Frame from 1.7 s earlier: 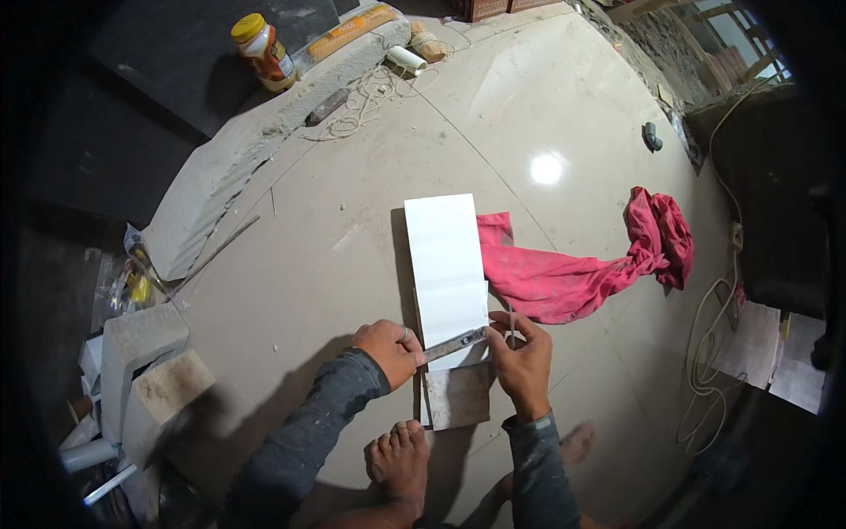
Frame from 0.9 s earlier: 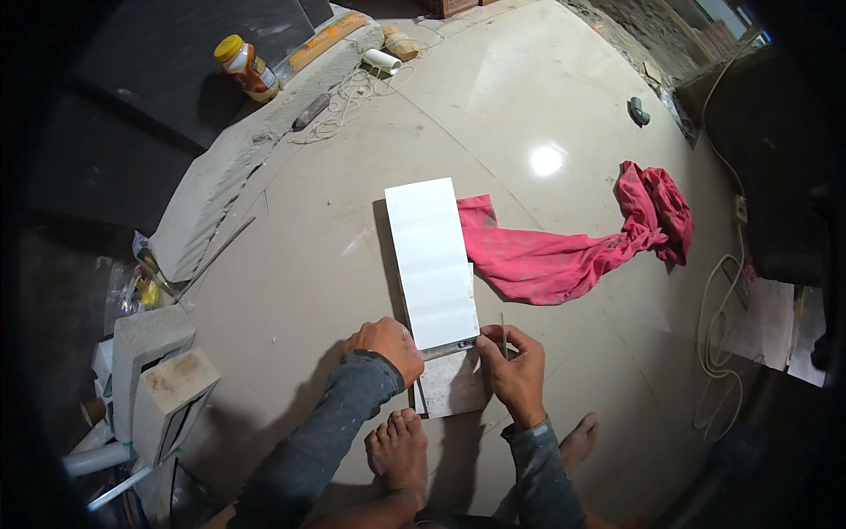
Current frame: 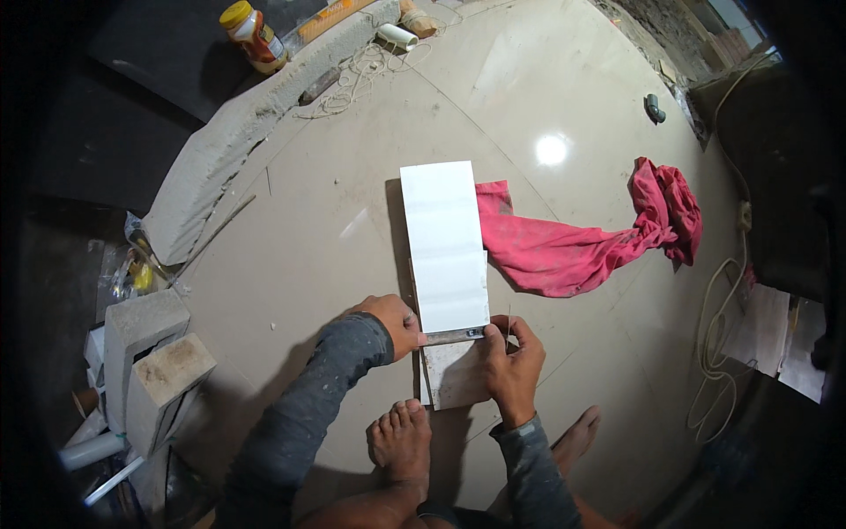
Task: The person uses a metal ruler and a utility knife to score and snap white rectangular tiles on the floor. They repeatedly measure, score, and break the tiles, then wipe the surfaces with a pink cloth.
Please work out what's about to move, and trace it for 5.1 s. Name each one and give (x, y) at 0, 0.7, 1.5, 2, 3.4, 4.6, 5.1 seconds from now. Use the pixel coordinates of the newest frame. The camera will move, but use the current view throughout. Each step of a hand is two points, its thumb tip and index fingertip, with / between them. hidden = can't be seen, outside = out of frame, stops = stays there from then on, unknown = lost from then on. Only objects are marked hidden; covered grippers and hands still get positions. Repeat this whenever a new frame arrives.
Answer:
thin utility knife blade: (509, 327) (508, 329) (509, 329) (491, 343) (470, 346) (442, 349) (441, 350)
right hand: (493, 326)/(491, 326) (491, 329)/(491, 327) (493, 330)/(495, 325) (486, 354)/(481, 351) (470, 363)/(467, 361) (446, 365)/(451, 363) (441, 367)/(448, 363)

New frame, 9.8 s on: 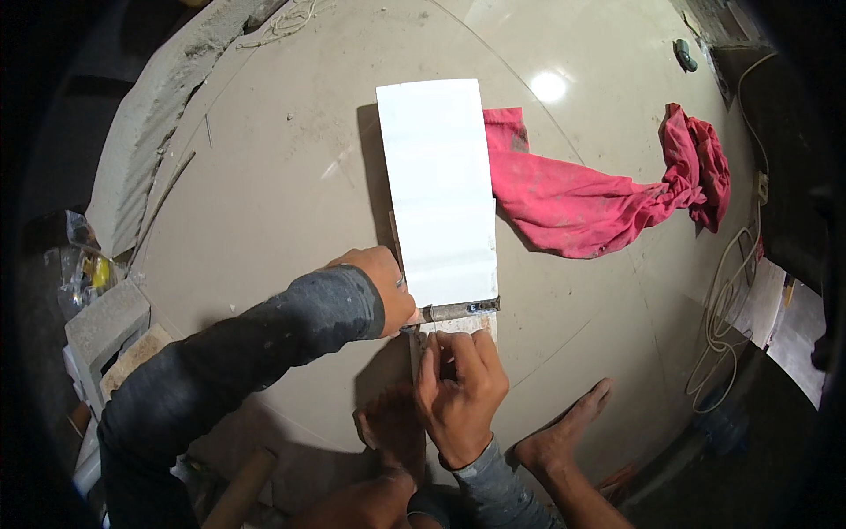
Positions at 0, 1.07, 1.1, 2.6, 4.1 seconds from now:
white rectangular tile: (439, 190) (439, 190) (439, 190) (625, 186) (714, 347)
metal ruler: (457, 311) (458, 315) (458, 314) (440, 334) (493, 408)
thin utility knife blade: (434, 324) (434, 327) (435, 330) (645, 231) (629, 231)
pink cloth: (616, 201) (616, 201) (616, 201) (616, 201) (713, 198)
left hand: (404, 309)/(384, 311) (407, 314)/(389, 318) (408, 313)/(388, 317) (402, 350)/(395, 349) (454, 414)/(465, 378)
right hand: (434, 347)/(442, 345) (435, 353)/(442, 347) (439, 354)/(446, 347) (593, 229)/(646, 231) (623, 258)/(609, 241)

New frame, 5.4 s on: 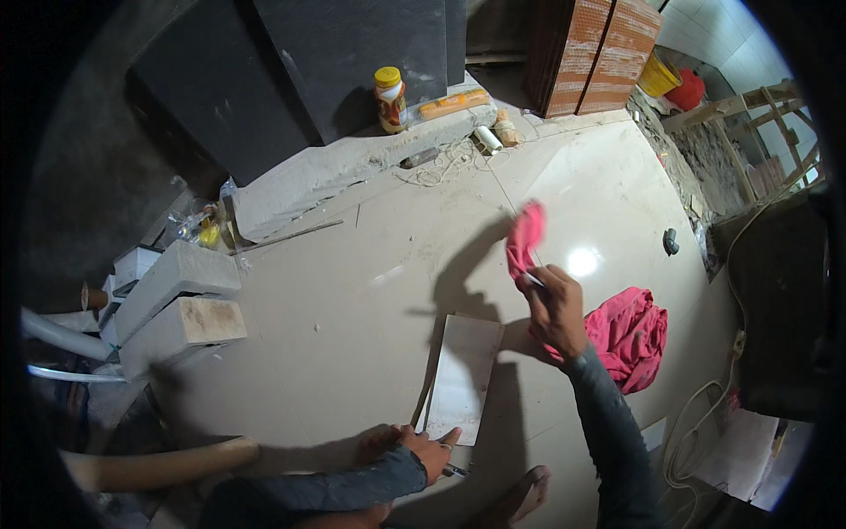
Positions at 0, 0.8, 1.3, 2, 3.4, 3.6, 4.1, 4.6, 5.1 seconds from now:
metal ruler: (453, 471) (458, 462) (456, 453) (453, 452) (449, 451) (450, 451) (449, 452) (457, 463) (410, 423)
thin utility knife blade: (534, 279) (535, 332) (521, 362) (497, 421) (500, 422) (496, 428) (519, 366) (513, 372) (421, 462)
pink cloth: (615, 333) (620, 339) (618, 339) (616, 343) (614, 348) (615, 349) (624, 342) (626, 343) (594, 371)
stack of white tiles: (461, 378) (480, 380) (474, 377) (478, 376) (475, 376) (475, 375) (471, 375) (472, 376) (480, 372)
left hand: (425, 469)/(454, 430) (433, 456)/(450, 423) (431, 450)/(443, 415) (424, 454)/(440, 411) (421, 455)/(438, 407) (422, 455)/(439, 408) (421, 456)/(437, 409) (424, 460)/(439, 420) (380, 424)/(382, 417)
right hand: (524, 287)/(527, 276) (530, 338)/(532, 309) (513, 388)/(507, 363) (511, 416)/(500, 398) (513, 425)/(499, 404) (516, 423)/(500, 400) (525, 371)/(524, 347) (519, 383)/(517, 354) (447, 451)/(435, 428)

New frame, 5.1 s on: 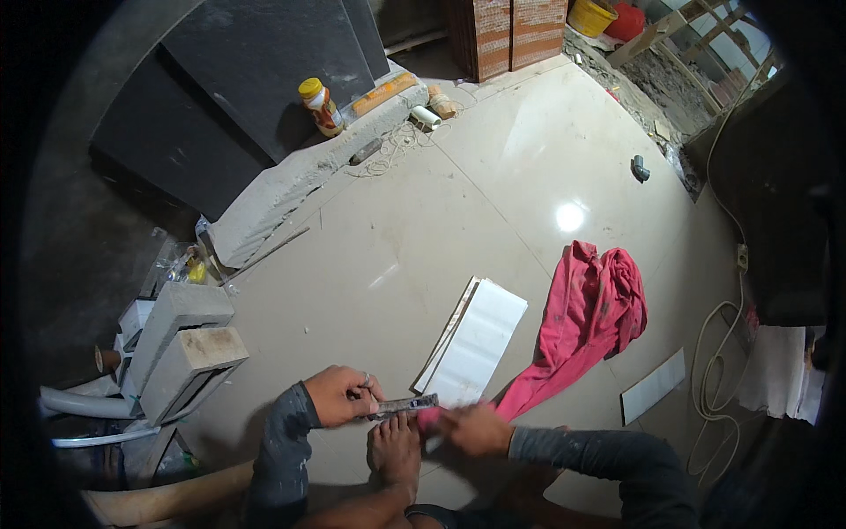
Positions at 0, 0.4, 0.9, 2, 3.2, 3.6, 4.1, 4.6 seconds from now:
metal ruler: (407, 403) (469, 347) (482, 359) (481, 363) (480, 339) (446, 445) (445, 437) (447, 436)
thin utility knife blade: (435, 443) (456, 409) (447, 400) (438, 404) (475, 437) (477, 391) hidden hidden
stack of white tiles: (473, 341) (474, 339) (486, 336) (491, 332) (470, 345) stops
left hand: (378, 409)/(380, 402) (441, 350)/(461, 310) (472, 340)/(469, 326) (468, 344)/(476, 325) (455, 337)/(470, 320) (425, 440)/(458, 392) (432, 438)/(461, 392) (435, 439)/(458, 393)
right hand: (458, 427)/(442, 407) (471, 407)/(453, 384) (478, 405)/(457, 384) (464, 409)/(447, 388) (498, 432)/(474, 410) (499, 389)/(474, 367) (481, 362)/(459, 340) (492, 355)/(473, 332)

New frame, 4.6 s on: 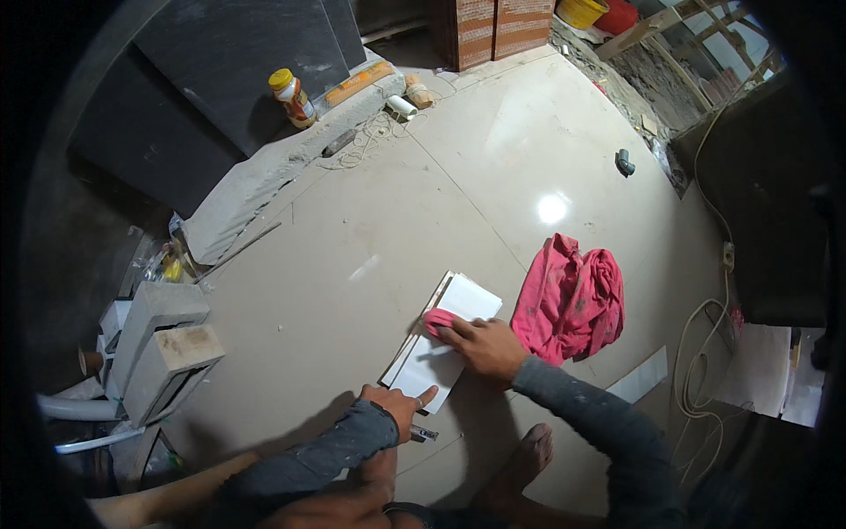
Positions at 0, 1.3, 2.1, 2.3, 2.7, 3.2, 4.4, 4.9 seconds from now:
white rectangular tile: (637, 381) (637, 381) (637, 381) (637, 381) (637, 381) (637, 381) (662, 355) (646, 330)
metal ruler: (423, 434) (430, 399) (437, 389) (413, 411) (382, 402) (386, 409) (410, 420) (415, 422)
thin utility knife blade: hidden (482, 350) (456, 329) (445, 317) (436, 321) hidden (644, 388) (634, 379)
stack of white tiles: (443, 341) (447, 337) (416, 322) (415, 324) (416, 326) stops
left hand: (411, 436)/(434, 390) (400, 400)/(390, 376) (412, 398)/(404, 391) (386, 413)/(386, 384) (366, 409)/(367, 378) (366, 410)/(374, 380) (389, 421)/(398, 391) (390, 419)/(399, 391)
right hand: (467, 352)/(448, 328) (461, 356)/(480, 358) (431, 351)/(458, 320) (422, 358)/(453, 317) (429, 345)/(450, 319) (658, 429)/(660, 441) (612, 382)/(648, 389) (591, 389)/(658, 364)

